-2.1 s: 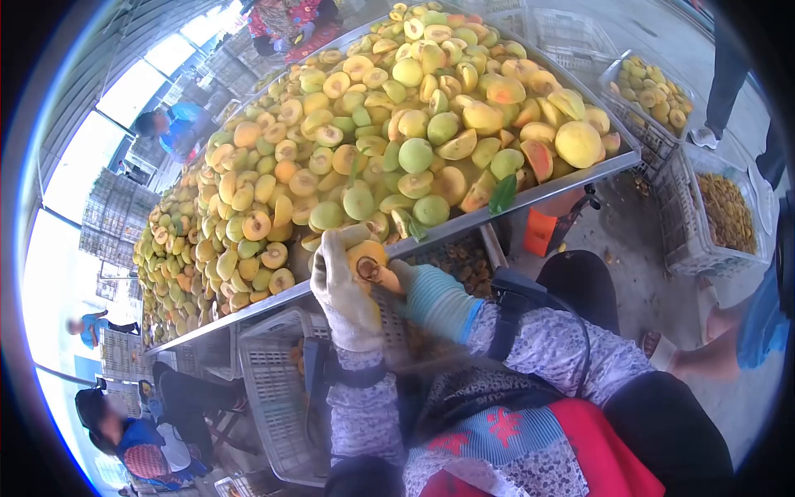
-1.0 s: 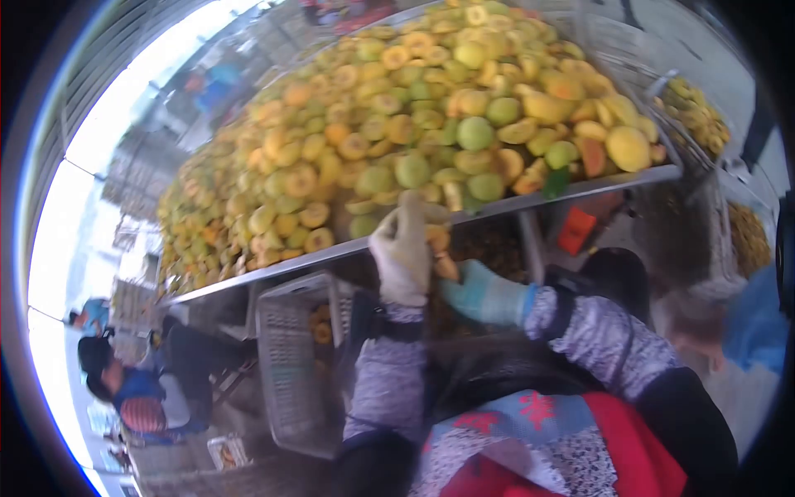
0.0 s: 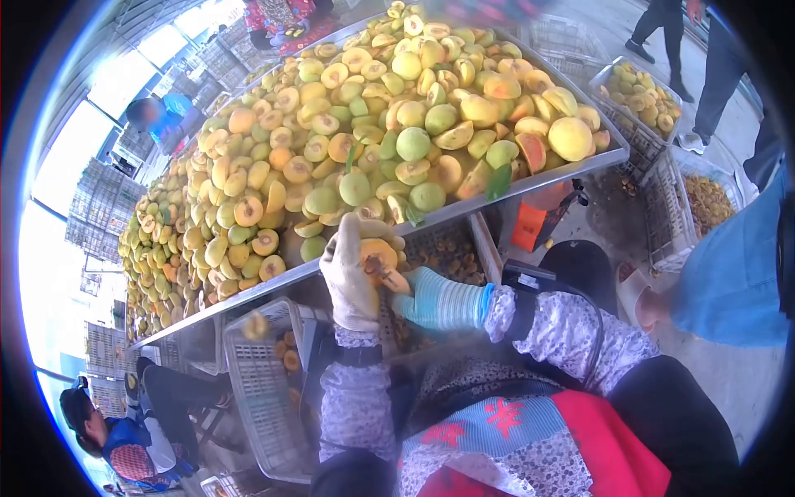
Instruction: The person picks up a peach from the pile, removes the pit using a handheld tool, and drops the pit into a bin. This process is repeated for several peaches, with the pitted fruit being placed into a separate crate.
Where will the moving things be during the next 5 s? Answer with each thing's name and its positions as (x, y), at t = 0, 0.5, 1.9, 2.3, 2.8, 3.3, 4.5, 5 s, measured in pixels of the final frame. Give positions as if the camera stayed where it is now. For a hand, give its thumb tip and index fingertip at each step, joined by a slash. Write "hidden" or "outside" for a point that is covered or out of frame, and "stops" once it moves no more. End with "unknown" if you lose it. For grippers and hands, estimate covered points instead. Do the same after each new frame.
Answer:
wooden-handled pitting tool: (393, 280) (390, 283) (410, 262) (375, 239) (376, 245) (383, 259) (390, 279) (396, 301)
yellow peach half: hidden hidden hidden (332, 222) (348, 235) (357, 244) (380, 254) (352, 264)
left hand: (345, 218)/(382, 230) (344, 221)/(384, 236) (338, 201)/(324, 178) (297, 202)/(335, 193) (305, 220)/(341, 201) (325, 222)/(349, 211) (354, 210)/(380, 236) (310, 226)/(335, 243)
right hand: (389, 302)/(391, 302) (387, 311)/(388, 320) (418, 273)/(425, 259) (377, 257)/(383, 236) (374, 266)/(377, 254) (378, 279)/(375, 268) (391, 306)/(384, 296) (398, 315)/(403, 314)

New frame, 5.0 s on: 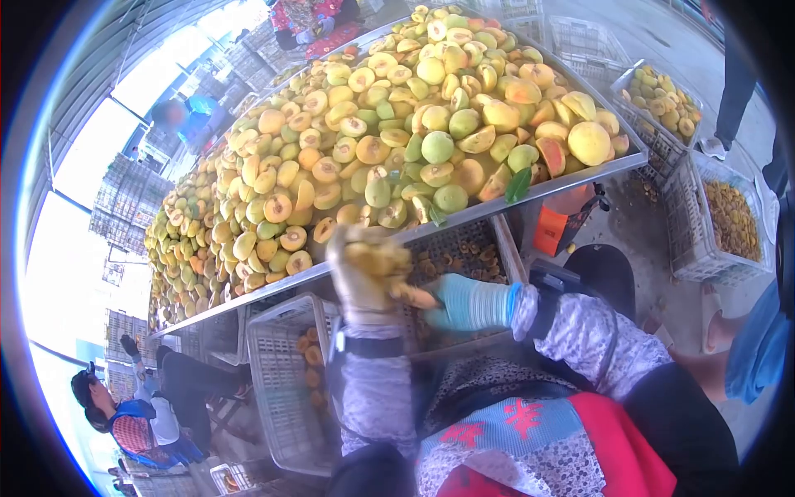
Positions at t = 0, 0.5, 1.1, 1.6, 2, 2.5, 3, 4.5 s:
wooden-handled pitting tool: (417, 297) (442, 260) (401, 246) (398, 262) (398, 274) (422, 255) (432, 259) (401, 257)
orange-yellow peach half: (324, 230) (324, 230) (367, 237) (378, 247) (384, 256) (390, 250) (385, 248) hidden
green-yellow peach half: (341, 243) (341, 243) hidden hidden hidden hidden hidden (375, 251)
left hand: (337, 222)/(360, 239) (315, 219)/(298, 218) (347, 214)/(365, 205) (332, 225)/(370, 221) (344, 226)/(374, 241) (359, 215)/(380, 214) (357, 207)/(376, 222) (333, 230)/(342, 209)
right hand: (418, 311)/(423, 310) (448, 272)/(460, 259) (404, 262)/(414, 244) (396, 276)/(403, 258) (399, 290)/(409, 313) (425, 268)/(433, 255) (444, 266)/(452, 261) (403, 270)/(409, 249)

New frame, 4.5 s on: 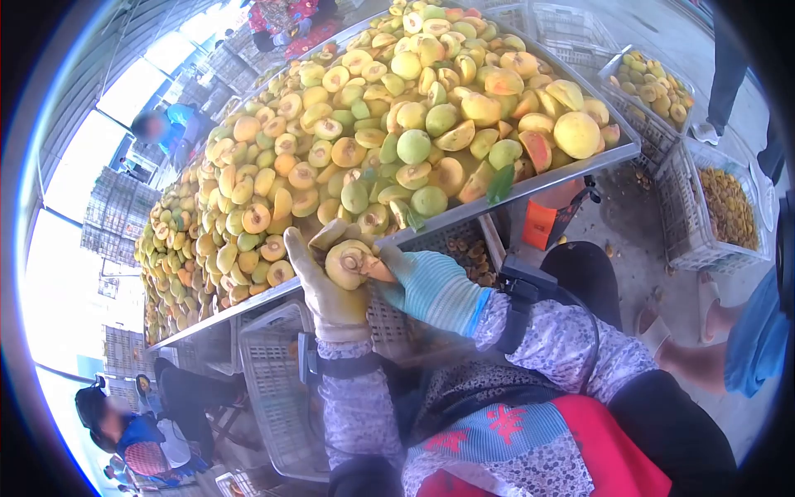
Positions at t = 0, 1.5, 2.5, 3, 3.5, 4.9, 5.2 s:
wooden-handled pitting tool: (376, 268) (397, 286) (397, 292) (404, 297) (414, 311) (386, 266) (383, 262)
green-yellow peach half: (349, 263) (376, 277) (382, 274) (386, 280) (398, 289) hidden hidden
orange-yellow peach half: (329, 211) hidden hidden hidden hidden (313, 245) (355, 257)
left hand: (303, 247)/(313, 221) (314, 234)/(381, 254) (328, 238)/(375, 239) (342, 240)/(382, 268) (380, 237)/(396, 291) (288, 228)/(306, 215) (319, 241)/(351, 219)
right hand: (379, 282)/(385, 259) (395, 300)/(401, 288) (391, 307)/(393, 298) (396, 313)/(403, 300) (398, 333)/(405, 333) (384, 286)/(385, 270) (383, 277)/(393, 266)

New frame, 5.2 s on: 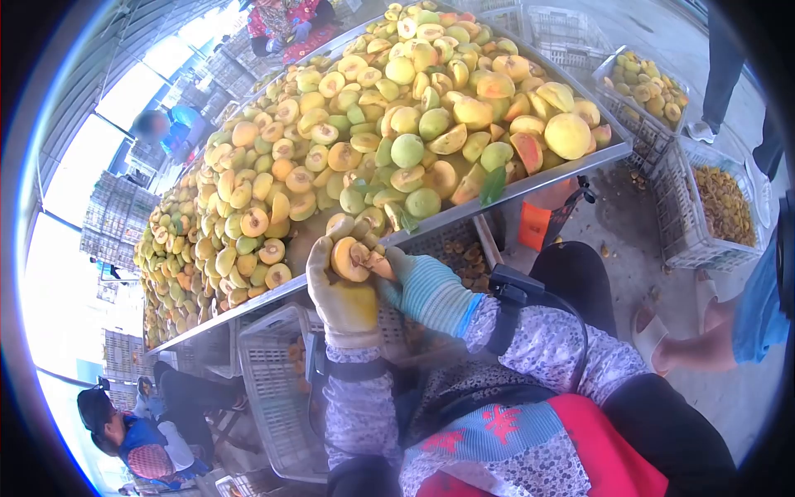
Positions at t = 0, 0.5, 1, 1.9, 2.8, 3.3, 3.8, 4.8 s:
wooden-handled pitting tool: (378, 263) (381, 291) (387, 301) (416, 265) (394, 260) (385, 276) (392, 273) (393, 279)
orange-yellow peach half: (350, 258) (361, 274) (368, 282) hidden hidden hidden hidden hidden
yellow peach half: (370, 219) (370, 219) (370, 219) (370, 219) (343, 251) (358, 269) (363, 267) (372, 271)
left hand: (315, 243)/(346, 221) (333, 239)/(364, 250) (335, 236)/(361, 265) (232, 331)/(234, 327) (319, 234)/(333, 220) (318, 246)/(354, 239) (328, 244)/(359, 236) (320, 242)/(372, 239)
right hand: (377, 278)/(387, 267) (379, 308)/(381, 296) (387, 322)/(387, 322) (422, 284)/(431, 270) (391, 280)/(397, 267) (379, 287)/(393, 277) (381, 292)/(386, 312) (395, 292)/(403, 275)

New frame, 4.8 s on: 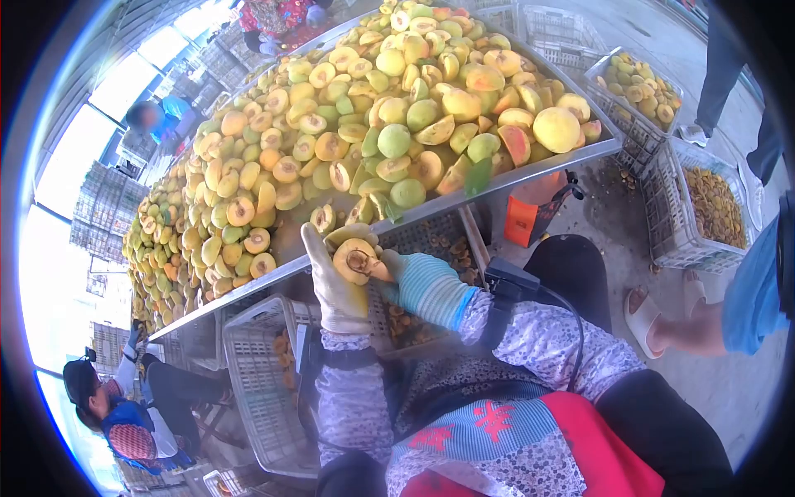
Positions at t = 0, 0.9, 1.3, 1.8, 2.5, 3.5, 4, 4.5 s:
wooden-handled pitting tool: (376, 268) (382, 293) (396, 295) (413, 256) (373, 250) (393, 259) (368, 267) (372, 273)
yellow peach half: (355, 260) (377, 271) (279, 289) hidden hidden hidden hidden hidden
green-yellow peach half: (323, 219) (323, 219) (323, 219) (325, 208) (336, 244) (339, 250) (344, 255) (352, 259)
left hand: (303, 229)/(355, 227) (367, 219)/(389, 263) (240, 265)/(263, 264) (331, 206)/(312, 201) (292, 224)/(329, 206) (298, 233)/(331, 215) (297, 234)/(334, 230) (311, 232)/(352, 233)
right hand: (378, 282)/(387, 265) (375, 301)/(382, 305) (404, 307)/(416, 299) (419, 265)/(432, 255) (369, 265)/(378, 243) (383, 272)/(395, 260) (361, 278)/(378, 264) (363, 284)/(373, 276)

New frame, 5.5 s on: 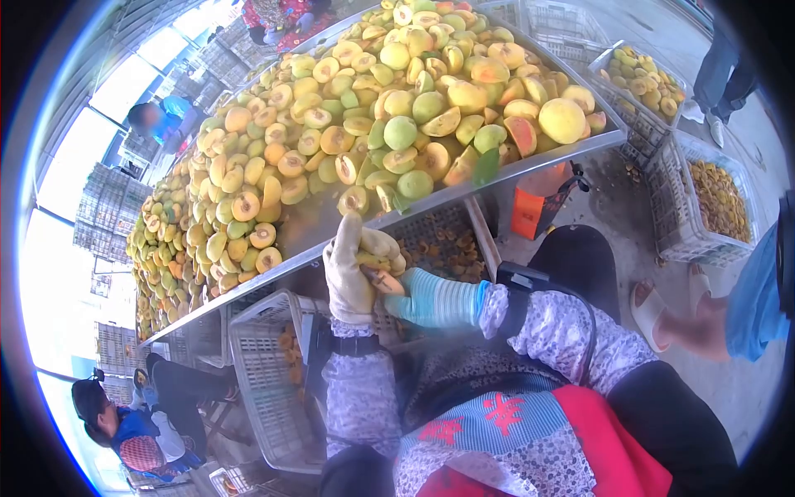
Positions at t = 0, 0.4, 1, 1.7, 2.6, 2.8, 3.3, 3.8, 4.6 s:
wooden-handled pitting tool: (388, 283) (392, 290) (429, 254) (383, 249) (381, 266) (383, 273) (380, 268) (383, 278) (419, 257)
pale yellow peach half: (353, 201) (353, 201) (353, 201) (345, 236) (360, 248) (366, 250) (363, 249) (365, 257) (250, 336)
left hand: (346, 216)/(375, 251) (336, 220)/(371, 252) (338, 194)/(319, 190) (286, 219)/(337, 205) (300, 221)/(355, 213) (320, 207)/(373, 218) (319, 215)/(368, 227) (335, 212)/(361, 250) (220, 317)/(236, 305)
right hand: (379, 299)/(385, 304) (394, 327)/(392, 330) (426, 257)/(443, 255) (389, 265)/(393, 244) (378, 282)/(392, 265) (380, 286)/(383, 276) (381, 287)/(384, 283) (391, 308)/(388, 322) (422, 265)/(429, 256)

